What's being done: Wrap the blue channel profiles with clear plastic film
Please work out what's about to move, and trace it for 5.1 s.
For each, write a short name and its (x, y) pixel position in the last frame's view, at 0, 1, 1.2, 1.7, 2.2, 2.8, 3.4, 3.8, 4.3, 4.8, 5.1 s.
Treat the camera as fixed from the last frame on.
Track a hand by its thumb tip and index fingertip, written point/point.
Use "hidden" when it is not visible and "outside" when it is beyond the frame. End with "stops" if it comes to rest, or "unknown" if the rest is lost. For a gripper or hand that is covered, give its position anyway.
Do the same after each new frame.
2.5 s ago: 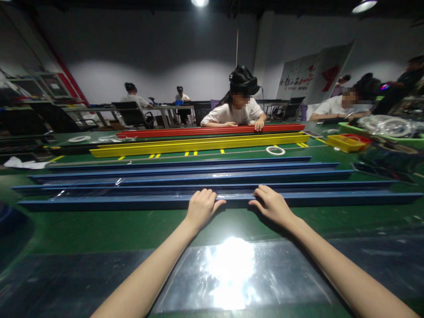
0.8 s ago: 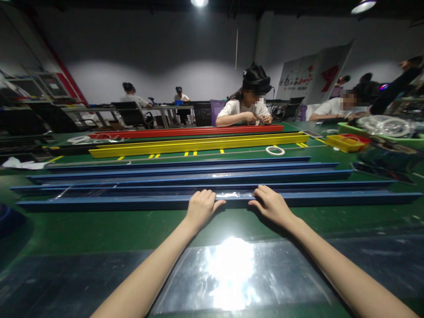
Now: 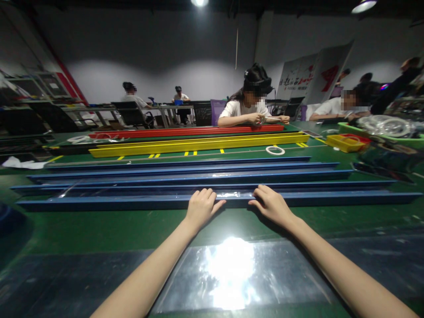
right hand: (251, 200)/(256, 202) (251, 200)/(255, 201) (251, 200)/(255, 201) (251, 200)/(254, 201) (253, 198)/(255, 196) (252, 190)/(248, 190) (249, 191)/(248, 192) (250, 190)/(249, 191) (241, 191)/(245, 196) (241, 204)/(244, 201) (241, 204)/(243, 202)

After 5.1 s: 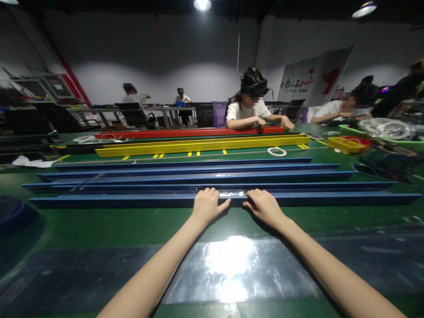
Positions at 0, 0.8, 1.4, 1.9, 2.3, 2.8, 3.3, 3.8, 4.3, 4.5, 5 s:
blue channel profile: (231, 198) (235, 198) (251, 199) stops
clear plastic film strip: (232, 193) (235, 194) (247, 195) stops
left hand: (229, 200)/(217, 200) (225, 202)/(215, 200) (206, 204)/(204, 199) (207, 204)/(201, 200) (207, 203)/(200, 202) (207, 203)/(201, 198) (208, 203)/(200, 195) (208, 203)/(198, 195) (207, 203)/(198, 196) (207, 203)/(199, 194) (207, 203)/(200, 192)
right hand: (245, 203)/(247, 201) (249, 201)/(251, 202) (268, 202)/(270, 203) stops

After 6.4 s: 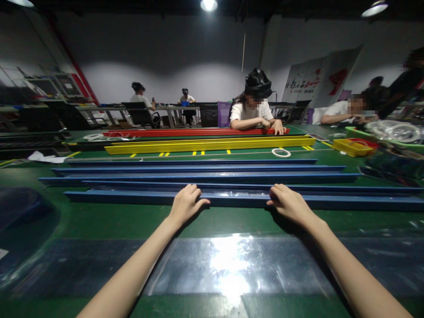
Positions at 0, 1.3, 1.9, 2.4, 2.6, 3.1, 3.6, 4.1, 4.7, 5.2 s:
blue channel profile: (261, 198) (282, 201) (274, 203) (276, 207) (278, 208) (279, 209) (280, 210) stops
clear plastic film strip: (256, 194) (277, 198) (271, 199) (273, 203) (274, 204) (276, 205) (276, 206) stops
left hand: (209, 200)/(200, 200) (185, 204)/(182, 199) (175, 203)/(173, 200) (182, 207)/(178, 205) (189, 211)/(184, 209) (193, 213)/(188, 210) (193, 214)/(187, 210) (193, 213)/(185, 212) (193, 214)/(192, 203) (193, 213)/(190, 203)
right hand: (271, 200)/(273, 200) (300, 207)/(299, 204) (220, 204)/(215, 204) (227, 207)/(223, 206) (237, 209)/(233, 209) (240, 211)/(236, 212) (235, 213)/(235, 211) (231, 213)/(232, 209) stops

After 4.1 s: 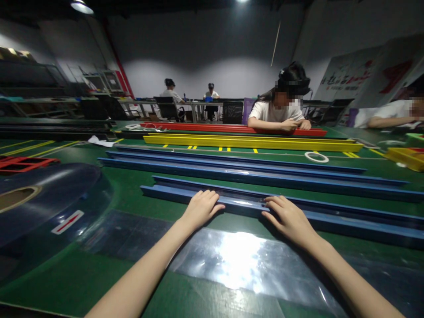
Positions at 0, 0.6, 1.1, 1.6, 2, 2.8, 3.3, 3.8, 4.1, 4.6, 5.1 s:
blue channel profile: (325, 220) (325, 221) (325, 222) (325, 221) (324, 220) (325, 221) (325, 221) (327, 221) (329, 217) (327, 217) (287, 206)
clear plastic film strip: (321, 215) (321, 216) (321, 216) (321, 216) (320, 215) (321, 215) (321, 216) (322, 215) (325, 212) (322, 212) (283, 202)
left hand: (224, 206)/(215, 204) (224, 207)/(222, 196) (225, 206)/(221, 196) (224, 206)/(215, 197) (224, 206)/(214, 197) (224, 206)/(214, 196) (224, 206)/(214, 196) (224, 206)/(215, 194) (231, 208)/(232, 191) (283, 218)/(271, 191) (239, 204)/(235, 184)
right hand: (264, 213)/(264, 209) (264, 215)/(262, 208) (263, 215)/(262, 208) (263, 216)/(262, 208) (263, 216)/(262, 208) (264, 216)/(263, 208) (264, 216)/(262, 207) (269, 216)/(265, 206) (301, 218)/(294, 195) (316, 220)/(311, 198) (272, 210)/(272, 188)

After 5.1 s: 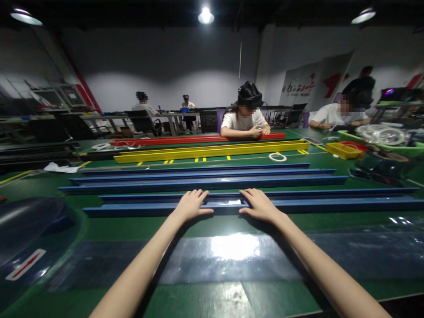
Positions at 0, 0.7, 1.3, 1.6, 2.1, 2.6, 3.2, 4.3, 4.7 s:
blue channel profile: (255, 205) (222, 198) (217, 193) (217, 189) stops
blue channel profile: (198, 170) (198, 170) (198, 170) (198, 170) (198, 170) (198, 170) (204, 169) (207, 167) (211, 161)
clear plastic film strip: (252, 201) (224, 195) (219, 189) (219, 186) stops
left hand: (213, 211)/(209, 193) (182, 202)/(182, 187) (180, 195)/(178, 180) (181, 193)/(179, 178) (181, 192)/(180, 178) (181, 193)/(178, 178) (204, 166)/(201, 163) (209, 168)/(202, 162) (213, 160)/(204, 154)
right hand: (240, 211)/(239, 192) (247, 200)/(248, 181) (240, 193)/(241, 176) (239, 189)/(241, 174) (237, 186)/(241, 174) (237, 185)/(240, 173) (232, 165)/(234, 160) (229, 164)/(235, 161) (237, 158)/(244, 153)

